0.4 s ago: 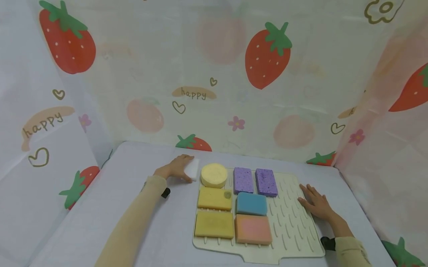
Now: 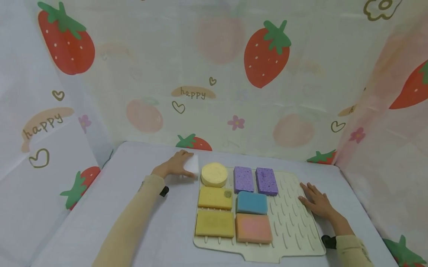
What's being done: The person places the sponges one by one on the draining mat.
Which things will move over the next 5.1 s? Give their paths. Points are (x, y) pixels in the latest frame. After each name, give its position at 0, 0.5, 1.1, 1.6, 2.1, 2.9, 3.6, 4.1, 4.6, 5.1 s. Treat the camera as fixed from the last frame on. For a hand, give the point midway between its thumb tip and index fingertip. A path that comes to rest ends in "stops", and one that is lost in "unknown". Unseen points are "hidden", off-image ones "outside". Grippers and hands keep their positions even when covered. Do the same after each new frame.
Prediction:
white rectangular sponge: (191, 165) (196, 162) (211, 165) (227, 169) (242, 177) (270, 196) (283, 208) (285, 216) stops
left hand: (193, 163) (199, 160) (213, 163) (227, 166) (241, 173) (268, 191) (279, 202) (280, 210) stops

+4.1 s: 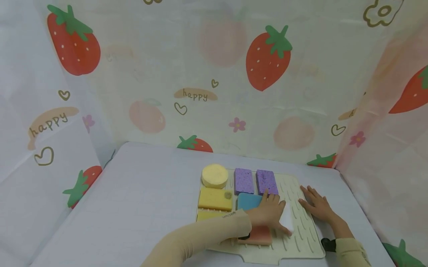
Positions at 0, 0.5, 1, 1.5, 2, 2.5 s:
left hand: (280, 212) (279, 212) (280, 213) (283, 213) (281, 205) (270, 192)

